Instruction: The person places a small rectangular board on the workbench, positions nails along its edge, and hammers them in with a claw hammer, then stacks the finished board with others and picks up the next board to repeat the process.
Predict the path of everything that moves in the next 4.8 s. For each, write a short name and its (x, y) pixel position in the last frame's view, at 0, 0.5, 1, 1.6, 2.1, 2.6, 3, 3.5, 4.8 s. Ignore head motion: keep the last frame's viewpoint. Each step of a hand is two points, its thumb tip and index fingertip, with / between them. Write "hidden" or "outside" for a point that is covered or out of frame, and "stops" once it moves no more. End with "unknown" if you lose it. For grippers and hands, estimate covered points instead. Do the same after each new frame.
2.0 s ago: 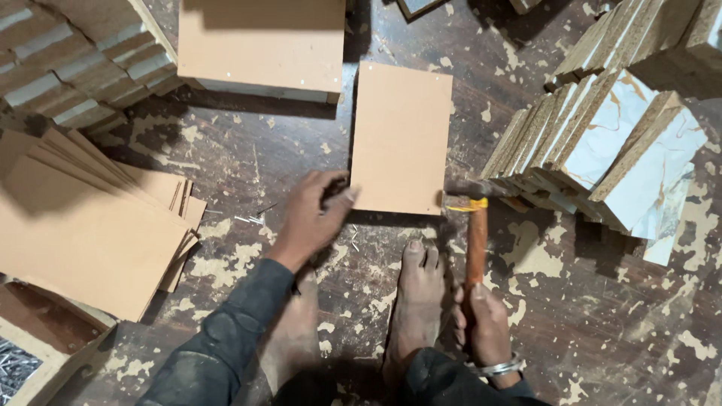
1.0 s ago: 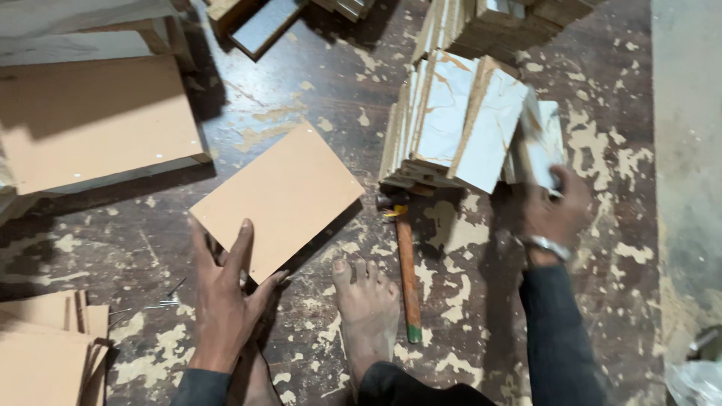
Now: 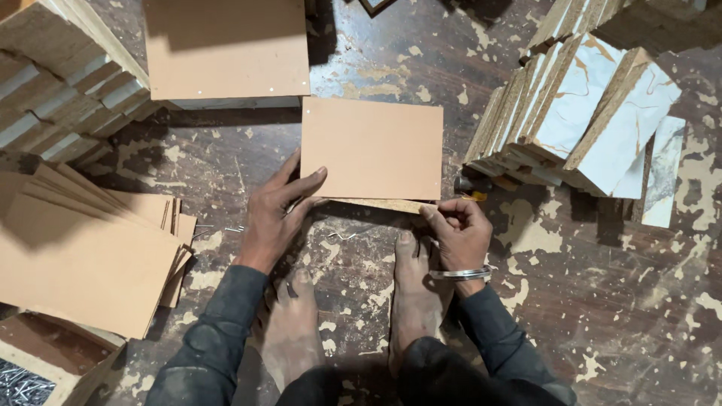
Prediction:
tan board with nailed side pieces: (371, 149) (374, 146) (375, 143) (365, 161) (367, 162) (371, 161) (372, 159) (380, 156) (386, 156)
marble-patterned chipboard strip: (378, 205) (382, 199) (381, 194) (378, 213) (380, 217) (374, 213) (377, 211) (385, 210) (391, 213)
left hand: (318, 204)/(323, 172) (322, 203)/(325, 173) (325, 202)/(324, 170) (330, 216)/(315, 191) (332, 215)/(313, 188) (335, 214)/(315, 188) (328, 212)/(314, 184) (321, 207)/(318, 179) (332, 220)/(329, 192)
right hand: (428, 209)/(440, 210) (429, 198)/(438, 199) (433, 191)/(445, 187) (421, 209)/(431, 188) (425, 208)/(428, 192) (425, 207)/(424, 190) (417, 217)/(438, 181) (423, 221)/(448, 171) (426, 213)/(415, 182)

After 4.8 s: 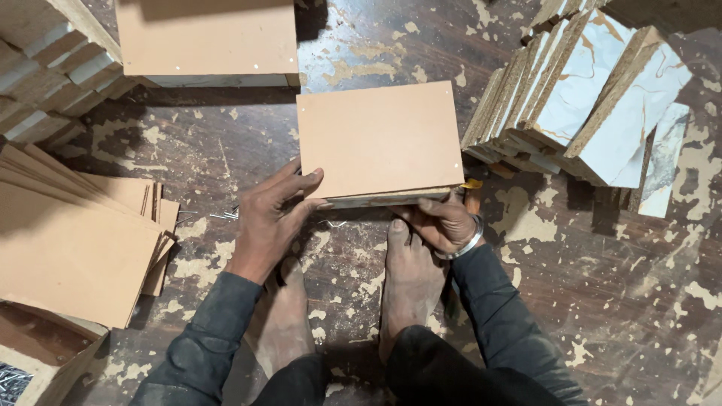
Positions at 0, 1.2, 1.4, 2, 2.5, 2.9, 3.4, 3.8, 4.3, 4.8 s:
hammer with wooden handle: (470, 205) (470, 205) (470, 205) (470, 205) (470, 205) (470, 205) (470, 205) (470, 205) (470, 205) (467, 249)
tan board with nailed side pieces: (379, 140) (380, 154) (382, 153) (381, 155) (382, 160) (373, 160) (369, 146) stops
left hand: (322, 206)/(319, 177) (320, 209)/(322, 180) (321, 203)/(328, 175) (314, 210)/(328, 175) (312, 211)/(328, 176) (298, 207)/(316, 176) (282, 195)/(312, 164) (291, 190)/(309, 175) (243, 223)/(229, 206) (223, 226)/(221, 210)
right hand: (420, 199)/(409, 167) (425, 204)/(453, 158) (426, 199)/(446, 164) (437, 190)/(441, 175) (421, 203)/(440, 168) (417, 202)/(435, 178) (414, 193)/(430, 174) (417, 190)/(433, 168) (454, 227)/(490, 208) (454, 248)/(465, 239)

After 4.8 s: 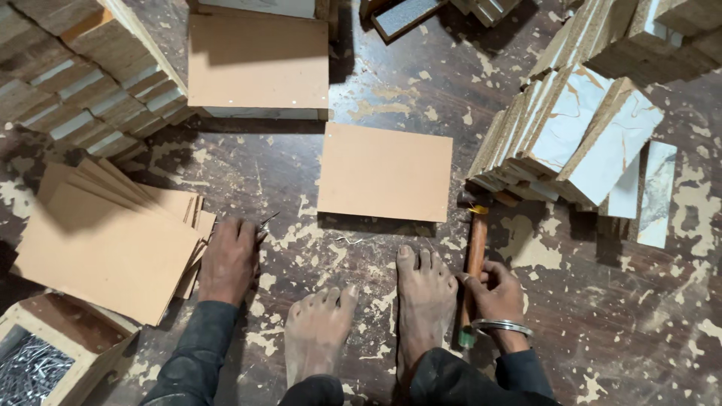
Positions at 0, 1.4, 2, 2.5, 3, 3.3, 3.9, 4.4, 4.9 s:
hammer with wooden handle: (474, 265) (477, 276) (484, 286) (483, 285) (490, 288) (482, 288) (481, 288) (465, 272) (482, 296)
small steel nail: hidden hidden hidden (385, 226) (412, 221) stops
left hand: (251, 242)/(251, 227) (366, 264)/(374, 252) (378, 236)/(384, 224) (385, 228)/(387, 224) (405, 223)/(403, 215) (406, 221)/(411, 214) (401, 224)/(405, 216) (403, 221)/(407, 214) (407, 222)/(407, 216)
right hand: (464, 275)/(474, 267) (466, 287)/(456, 283) (477, 310)/(466, 306) (467, 331)/(464, 318) (477, 321)/(475, 309) (477, 318)/(478, 317) (479, 321)/(477, 315) (474, 316)/(477, 315) (479, 320)/(476, 313)

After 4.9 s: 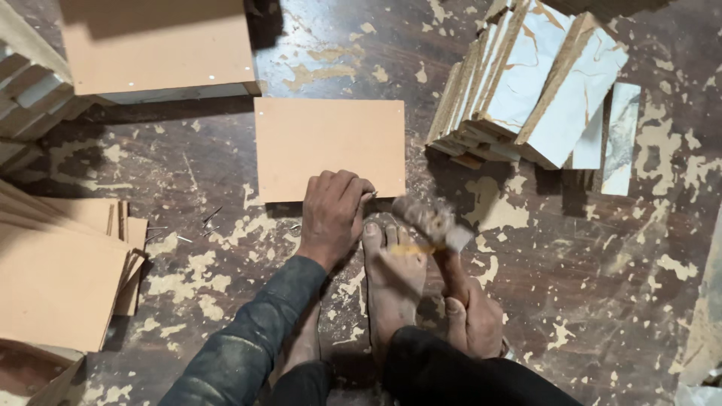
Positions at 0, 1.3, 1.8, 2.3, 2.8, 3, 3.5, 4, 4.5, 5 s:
hammer with wooden handle: (449, 265) (396, 242) (374, 244) (360, 237) (352, 231) (342, 228) (360, 229) (345, 219) (361, 217) (355, 234)
tan board with nailed side pieces: (331, 149) (328, 134) stops
small steel nail: hidden hidden hidden (299, 220) (305, 187) stops
left hand: (366, 196)/(365, 190) (201, 237)/(184, 225) (215, 231)/(212, 219) (285, 223)/(291, 209) (294, 193)/(292, 182) (296, 188)/(293, 178) (293, 189)/(290, 182) (307, 201)/(273, 156) (294, 199)/(262, 150) (293, 200)/(268, 151)
right hand: (449, 288)/(446, 280) (425, 270)/(430, 266) (416, 273)/(419, 256) (407, 265)/(408, 248) (400, 259)/(401, 250) (396, 260)/(399, 244) (401, 256)/(404, 247) (401, 252)/(402, 243) (403, 251)/(404, 232) (394, 252)/(398, 234)

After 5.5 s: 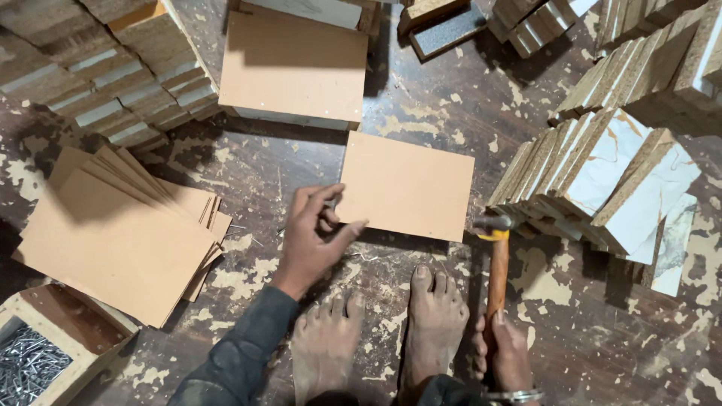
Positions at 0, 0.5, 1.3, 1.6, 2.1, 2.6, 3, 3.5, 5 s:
tan board with nailed side pieces: (405, 186) (404, 186) (465, 15) outside outside outside outside hidden hidden
marble-patterned chipboard side piece: (648, 192) (648, 192) (648, 192) (648, 192) (648, 192) (648, 192) (629, 209) (545, 244) (403, 235)
plain tan board: (115, 248) (115, 248) (115, 248) (115, 248) (115, 248) (115, 248) (115, 248) (115, 248) (306, 167)
left hand: (359, 226)/(341, 188) (354, 208)/(336, 184) (280, 32)/outside outside outside (327, 123)/(310, 103) (325, 188)/(326, 175) (318, 206)/(316, 192) (323, 261)/(323, 244)
right hand: (496, 313)/(476, 326) (449, 264)/(471, 231) (689, 34)/(567, 9) outside outside (525, 16)/outside (595, 205)/(679, 182) (556, 272)/(569, 238) (410, 250)/(414, 226)

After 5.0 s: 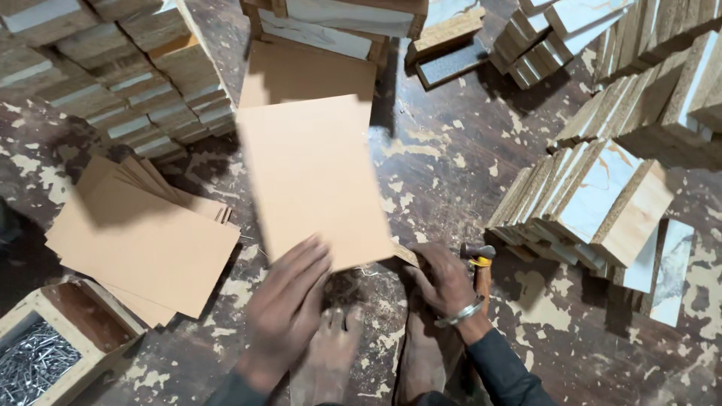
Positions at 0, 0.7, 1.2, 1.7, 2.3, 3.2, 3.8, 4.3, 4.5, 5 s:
marble-patterned chipboard side piece: (404, 254) (399, 235) (397, 241) (364, 235) (325, 237) hidden hidden hidden hidden hidden
plain tan board: (314, 184) (354, 172) (351, 179) (316, 163) (341, 163) (343, 167) stops
left hand: (325, 272)/(326, 255) (346, 252)/(323, 217) (318, 234)/(309, 222) (333, 225)/(327, 223) (379, 238)/(383, 216) (302, 233)/(300, 216) (296, 231)/(298, 228) (296, 234)/(295, 232) (296, 243)/(290, 229) (276, 253)/(277, 242)
right hand: (410, 267)/(415, 245) (395, 248)/(404, 220) (385, 249)/(401, 220) (384, 245)/(396, 221) (389, 241)/(396, 219) (388, 236)/(394, 223) (392, 228)/(398, 233) (390, 231)/(399, 230) (396, 243)/(406, 229) (480, 297)/(491, 287)

